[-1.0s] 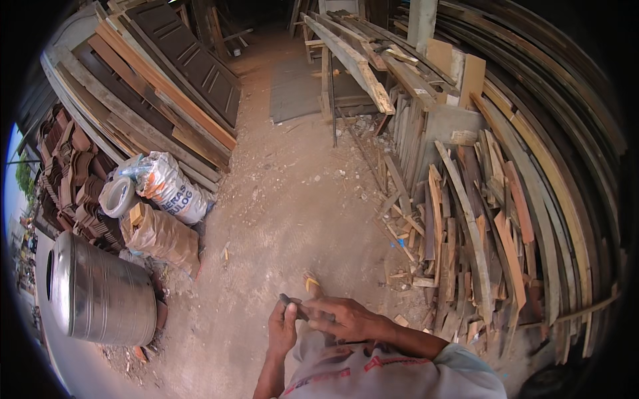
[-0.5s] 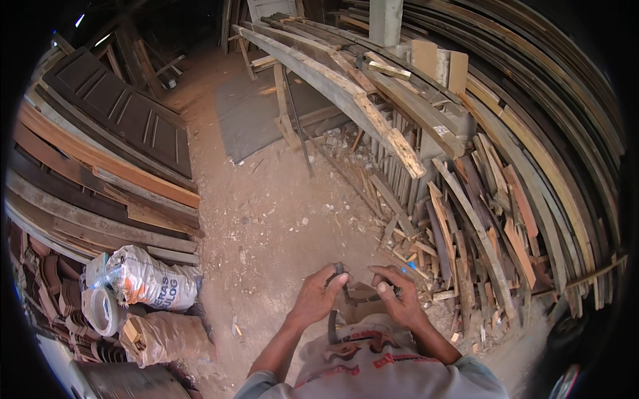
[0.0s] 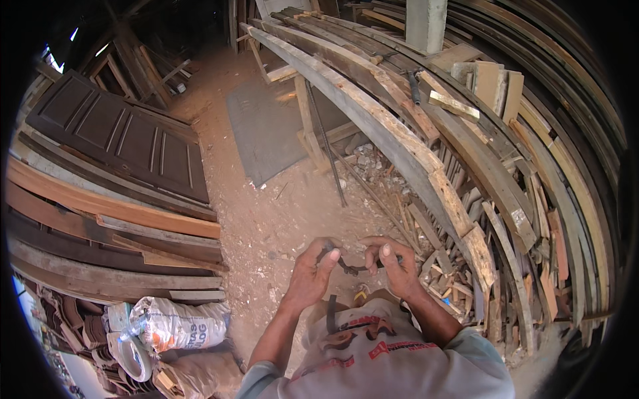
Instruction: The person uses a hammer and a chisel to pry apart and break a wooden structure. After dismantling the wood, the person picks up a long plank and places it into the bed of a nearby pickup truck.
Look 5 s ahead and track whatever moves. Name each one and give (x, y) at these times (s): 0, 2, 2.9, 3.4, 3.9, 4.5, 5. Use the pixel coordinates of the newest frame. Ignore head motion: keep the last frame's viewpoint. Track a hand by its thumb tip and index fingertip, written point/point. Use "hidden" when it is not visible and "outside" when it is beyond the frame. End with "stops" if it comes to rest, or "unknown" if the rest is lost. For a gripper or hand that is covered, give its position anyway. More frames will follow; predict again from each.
metal pincers with dark handles: (349, 267) (334, 59) (335, 37) (329, 67) (345, 40) (333, 62) (324, 62)
left hand: (336, 251)/(339, 248) (339, 48)/(341, 48) (334, 38)/(336, 26) (339, 37)/(343, 39) (333, 33)/(354, 32) (345, 57)/(360, 46) (334, 58)/(347, 46)
right hand: (386, 243)/(362, 243) (335, 34)/(346, 40) (331, 38)/(336, 48) (331, 42)/(342, 44) (347, 34)/(354, 42) (335, 43)/(352, 46) (326, 48)/(345, 51)

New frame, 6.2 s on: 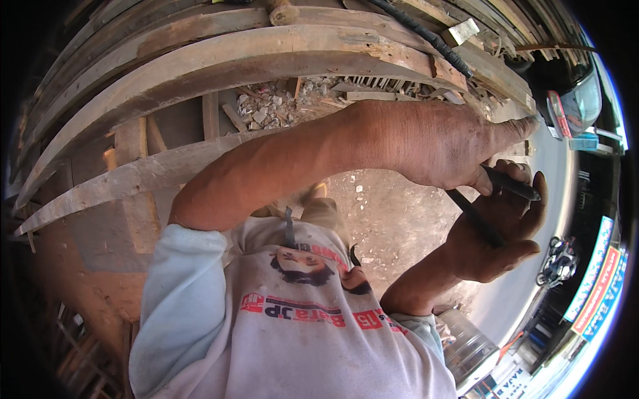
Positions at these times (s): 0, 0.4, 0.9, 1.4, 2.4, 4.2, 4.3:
metal pincers with dark handles: (477, 199) (456, 188) (460, 177) (439, 178) (283, 47) (240, 42) (238, 42)
claw hammer with black handle: (419, 32) (419, 32) (419, 32) (419, 32) (419, 32) (465, 227) (475, 230)
left hand: (479, 186)/(521, 131) (434, 147)/(475, 105) (358, 160)/(370, 104) (358, 161)/(356, 124) (258, 84)/(251, 41) (228, 65)/(218, 38) (227, 65)/(218, 38)
right hand: (540, 264)/(538, 179) (534, 274)/(520, 213) (526, 247)/(508, 219) (514, 196)/(501, 203) (505, 182)/(493, 159) (451, 235)/(428, 237) (464, 237)/(439, 236)

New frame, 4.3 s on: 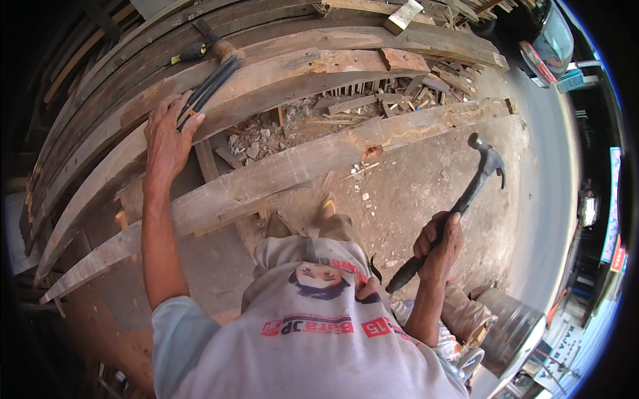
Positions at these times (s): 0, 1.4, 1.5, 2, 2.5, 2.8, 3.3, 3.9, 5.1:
claw hammer with black handle: (461, 204) (473, 211) (420, 203) (351, 250) (369, 232) (354, 251) (440, 208) (402, 206) (363, 234)
right hand: (459, 214)/(436, 220) (464, 214)/(447, 221) (407, 216)/(401, 228) (373, 248)/(383, 229) (374, 243)/(392, 230) (359, 254)/(381, 239) (449, 216)/(417, 216) (398, 215)/(387, 229) (361, 246)/(379, 230)

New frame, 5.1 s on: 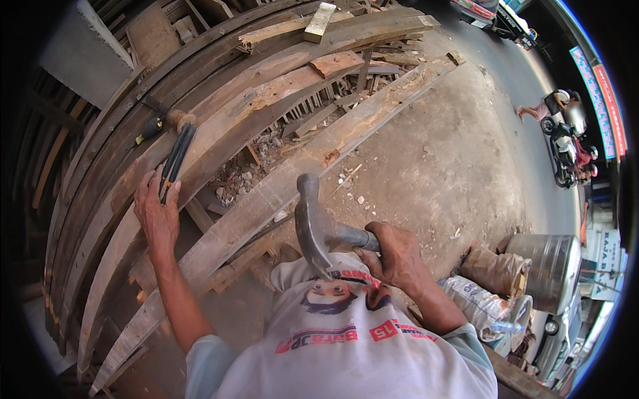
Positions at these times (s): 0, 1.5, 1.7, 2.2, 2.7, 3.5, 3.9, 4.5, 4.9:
metal pincers with dark handles: (175, 160) (175, 161) (177, 160) (173, 163) (154, 154) (110, 162) (118, 165) stops
claw hammer with black handle: (354, 237) (377, 161) (305, 110) (227, 94) (228, 85) (227, 84) (231, 85) (391, 148) (404, 186)
black and yellow screwdriver-like chisel: (150, 130) (150, 130) (150, 130) (150, 130) (150, 130) (150, 130) (158, 125) (119, 123) (299, 133)
left hand: (174, 184)/(157, 169) (177, 185)/(158, 171) (180, 182)/(161, 166) (176, 186)/(161, 172) (159, 165)/(147, 169) (105, 154)/(112, 155) (164, 134)/(157, 114) (125, 106)/(127, 101) (291, 104)/(297, 101)
right hand: (357, 249)/(368, 228) (374, 174)/(379, 179) (316, 127)/(325, 119) (246, 104)/(242, 89) (250, 104)/(246, 87) (253, 99)/(247, 86) (252, 104)/(251, 90) (362, 178)/(365, 161) (384, 193)/(379, 196)

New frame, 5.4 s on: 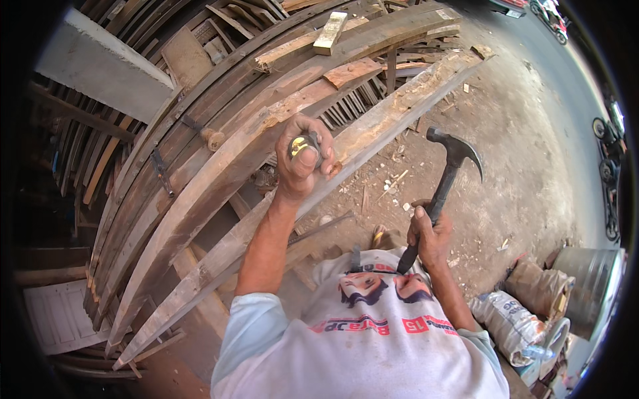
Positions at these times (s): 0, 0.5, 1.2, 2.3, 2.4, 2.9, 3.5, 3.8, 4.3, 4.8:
claw hammer with black handle: (437, 201) (443, 204) (520, 341) (429, 217) (431, 216) (392, 224) (399, 231) (498, 397) (487, 386) (471, 267)
black and yellow screwdriver-like chisel: (306, 150) (335, 168) (356, 169) (366, 132) (366, 130) (328, 173) (350, 162) (363, 163) (367, 161) (367, 166)
left hand: (308, 152)/(318, 138) (366, 178)/(351, 161) (374, 178)/(362, 170) (387, 133)/(369, 136) (379, 136)/(362, 137) (357, 182)/(345, 167) (375, 175)/(363, 162) (378, 173)/(365, 165) (379, 172)/(368, 164) (377, 179)/(365, 169)
right hand: (418, 207)/(415, 207) (419, 231)/(423, 215) (500, 299)/(521, 269) (410, 223)/(412, 222) (412, 228)/(413, 221) (379, 248)/(380, 249) (406, 260)/(421, 257) (489, 358)/(496, 331) (463, 328)/(464, 321) (435, 284)/(443, 282)

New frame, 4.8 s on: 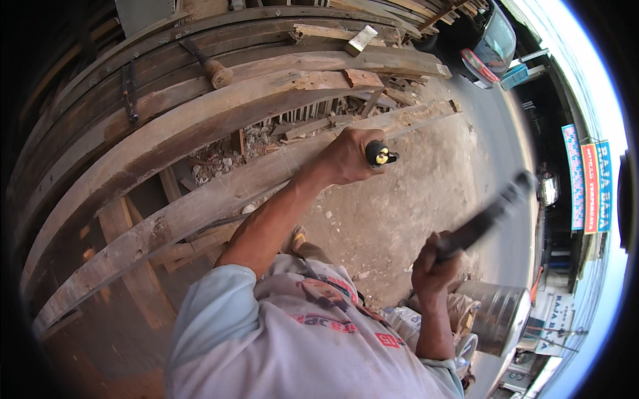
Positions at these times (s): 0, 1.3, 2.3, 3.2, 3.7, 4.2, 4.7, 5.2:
claw hammer with black handle: (469, 231) (451, 210) (398, 85) (404, 91) (403, 88) (405, 87) stops
black and yellow screwdriver-like chisel: (377, 154) (368, 150) (378, 146) (382, 142) (377, 134) (380, 143) (418, 187) (328, 125)
left hand: (379, 167)/(374, 156) (365, 143)/(364, 127) (403, 164)/(374, 162) (396, 147)/(382, 150) (391, 139)/(373, 147) (396, 148)/(379, 137) (429, 183)/(416, 170) (312, 101)/(317, 107)
right hand: (444, 245)/(444, 247) (421, 205)/(422, 213) (403, 104)/(401, 106) (407, 106)/(404, 106) (406, 104)/(401, 103) (405, 100)/(404, 103) stops

